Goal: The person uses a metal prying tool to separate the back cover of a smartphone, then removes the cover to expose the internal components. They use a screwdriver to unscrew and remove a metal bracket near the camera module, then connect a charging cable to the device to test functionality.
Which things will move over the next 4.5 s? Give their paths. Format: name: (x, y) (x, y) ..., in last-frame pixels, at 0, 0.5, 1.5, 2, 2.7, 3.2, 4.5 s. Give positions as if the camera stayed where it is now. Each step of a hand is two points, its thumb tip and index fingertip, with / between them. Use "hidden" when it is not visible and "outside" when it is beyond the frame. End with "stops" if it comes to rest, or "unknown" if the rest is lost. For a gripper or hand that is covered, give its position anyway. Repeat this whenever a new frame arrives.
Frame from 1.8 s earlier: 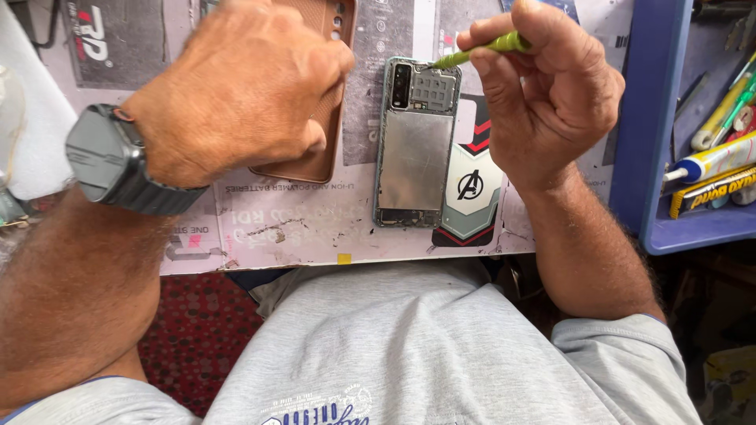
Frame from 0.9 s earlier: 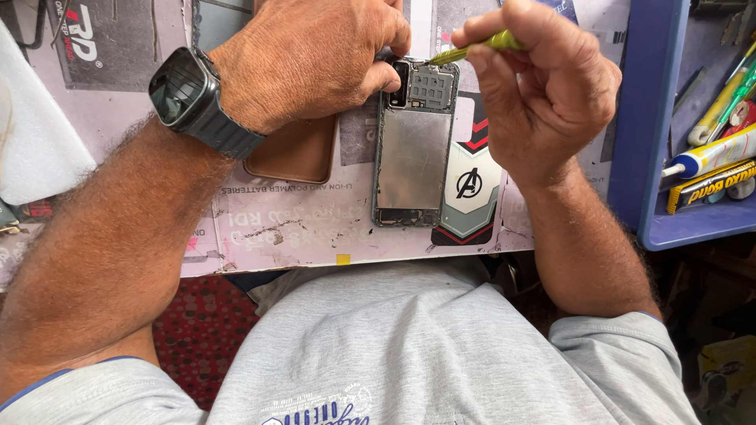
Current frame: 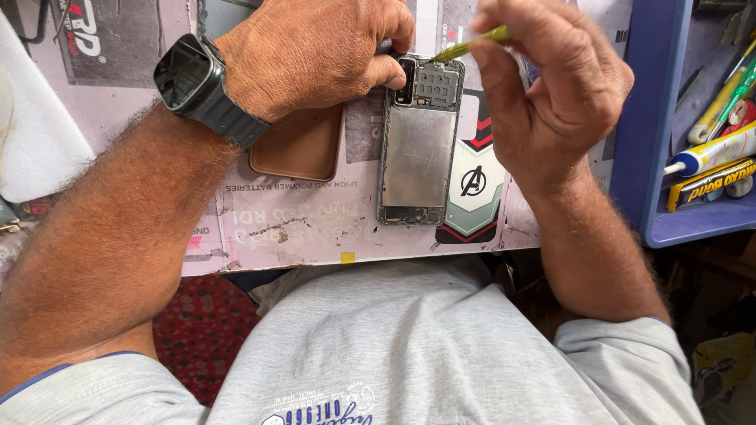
green screwdriver: (478, 42) (447, 63) (485, 46) (469, 49) (473, 48) (466, 57) (464, 56)
left hand: (404, 80)/(399, 49) (407, 79)/(400, 52) (392, 35)/(402, 13) (391, 43)/(399, 28) (393, 49)/(401, 24) (393, 47)/(396, 24) (392, 42)/(395, 18)
right hand: (469, 56)/(502, 12) (445, 71)/(457, 43) (474, 58)/(498, 26) (478, 48)/(488, 26) (472, 50)/(487, 24) stops

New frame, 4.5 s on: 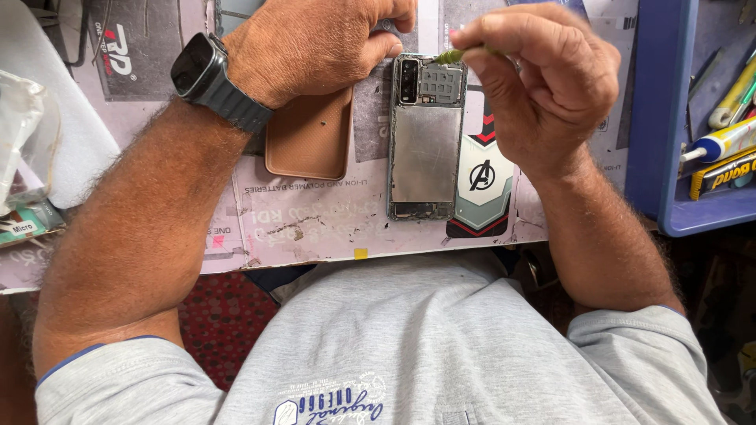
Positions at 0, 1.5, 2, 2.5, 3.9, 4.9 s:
green screwdriver: (461, 56) (479, 42) (493, 58) (485, 80) (457, 95) (461, 84)
left hand: (399, 47)/(401, 25) (400, 55)/(404, 35) (401, 66)/(405, 37) (404, 76)/(406, 43) (405, 80)/(403, 48) (397, 79)/(404, 50)
right hand: (467, 53)/(484, 23) (487, 38)/(505, 9) (502, 55)/(526, 18) (487, 86)/(526, 45) (464, 99)/(474, 79) (462, 107)/(479, 81)

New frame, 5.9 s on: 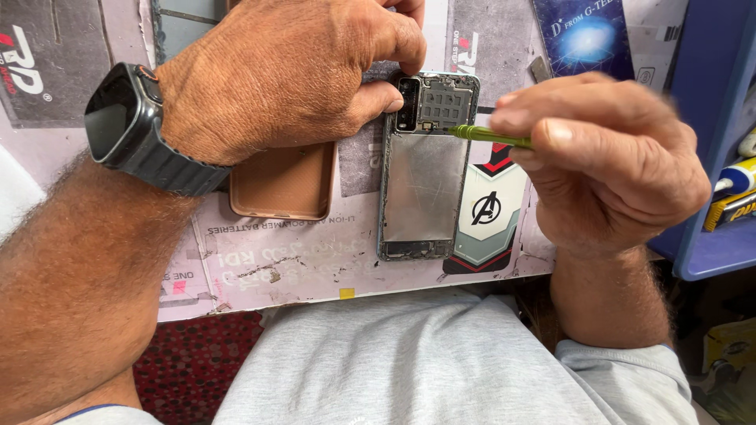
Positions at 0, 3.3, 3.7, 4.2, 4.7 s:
green screwdriver: (499, 137) (544, 175) (537, 172) (590, 169) outside
left hand: (398, 100)/(410, 67) (399, 77)/(393, 45) (408, 86)/(416, 41) (416, 123)/(430, 79) (377, 100)/(360, 84)
right hand: (516, 154)/(542, 122) (533, 133)/(568, 104) (517, 127)/(555, 91) (561, 127)/(630, 77) (681, 108)/outside

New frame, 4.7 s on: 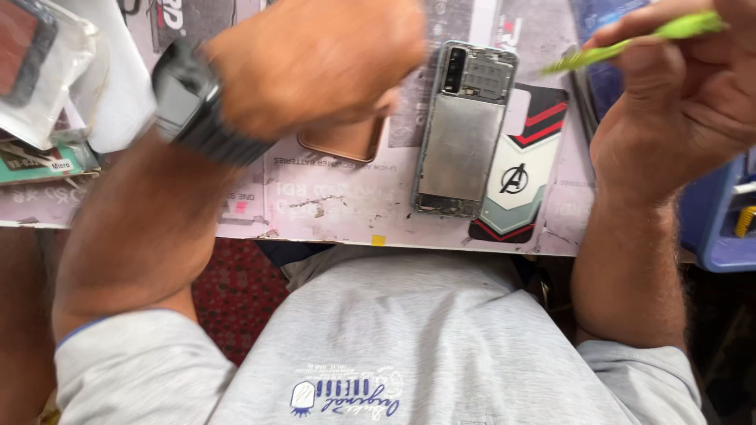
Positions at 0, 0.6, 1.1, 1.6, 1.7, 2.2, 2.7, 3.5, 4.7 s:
smartphone with exposed internals: (464, 130) (464, 130) (453, 138) (563, 130) (576, 146) (581, 155) (616, 163) (566, 182) (514, 205)
green screwdriver: (626, 46) (530, 102) (565, 174) stops
left hand: (390, 87)/(377, 74) (396, 202)/(412, 55) (385, 208)/(372, 157) (462, 166)/(425, 13) (466, 168)/(441, 26) (466, 187)/(465, 70) (489, 215)/(479, 54) (454, 133)/(467, 127) (414, 138)/(428, 142)
right hand: (621, 50)/outside (485, 92)/(495, 69) (455, 61)/(472, 41) (501, 20)/(501, 40) (506, 29)/(504, 32) (485, 140)/(483, 69) (466, 167)/(496, 47) (442, 188)/(441, 90) (435, 223)/(413, 115)

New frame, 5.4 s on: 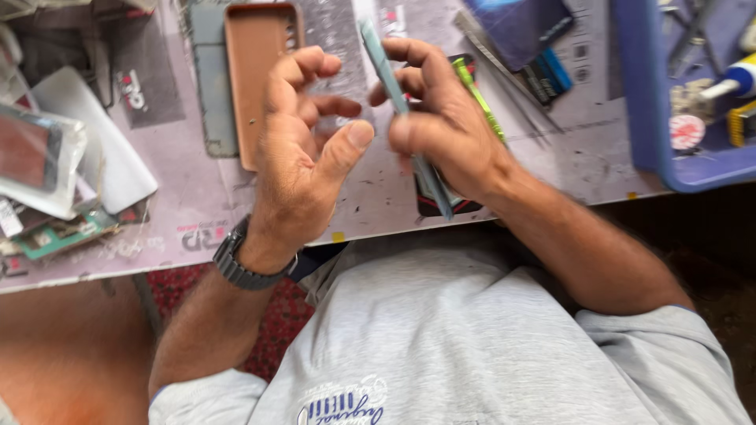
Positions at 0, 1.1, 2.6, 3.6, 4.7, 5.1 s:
smartphone with exposed internals: (405, 118) (402, 120) (372, 91) (412, 103) (389, 194) (389, 194)
metal tool with orange cord: hidden hidden (496, 160) outside (474, 107) (451, 89)
left hand: (363, 134)/(328, 66) (370, 92)/(383, 76) (328, 55)/(317, 75) (392, 76)/(394, 47) (464, 147)/(483, 116) (443, 122)/(453, 108)
right hand: (401, 137)/(389, 51) (403, 130)/(400, 95) (482, 166)/(488, 143) outside (460, 125)/(534, 50) (551, 78)/(560, 27)

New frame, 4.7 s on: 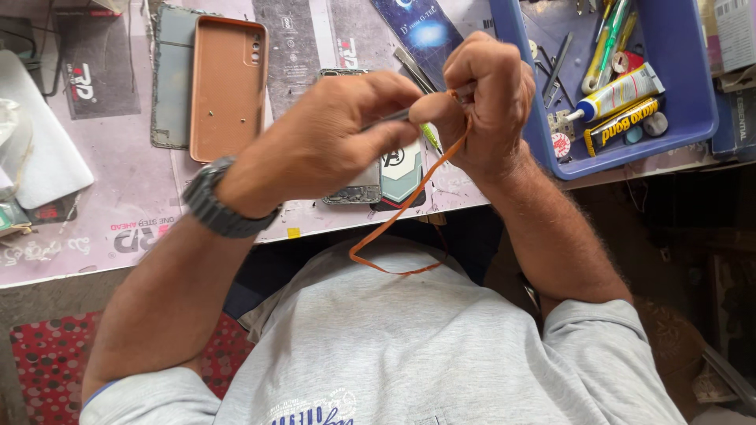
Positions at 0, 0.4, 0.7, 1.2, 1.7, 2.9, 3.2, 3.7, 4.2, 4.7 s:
smartphone with exposed internals: (352, 177) (352, 177) (352, 177) (352, 177) (352, 177) (352, 177) (352, 177) (352, 177) (355, 128) (345, 105)
metal tool with orange cord: (425, 106) (406, 94) (410, 92) (427, 93) (445, 75) (445, 114) (453, 119) (525, 119) (448, 151) (430, 118)
left hand: (422, 129)/(434, 109) (402, 116)/(409, 107) (405, 114)/(402, 102) (426, 144)/(435, 104) (442, 89)/(434, 98) (410, 92)/(416, 107) (423, 104)/(430, 115) (365, 89)/(351, 95) (378, 135)/(299, 57) (341, 95)/(325, 82)
right hand: (413, 122)/(461, 74) (473, 93)/(477, 59) (437, 111)/(453, 54) (437, 90)/(443, 74) (434, 89)/(456, 89) (455, 107)/(434, 109) (457, 122)/(439, 111) (520, 122)/(527, 119) (434, 158)/(440, 148) (414, 125)/(413, 117)

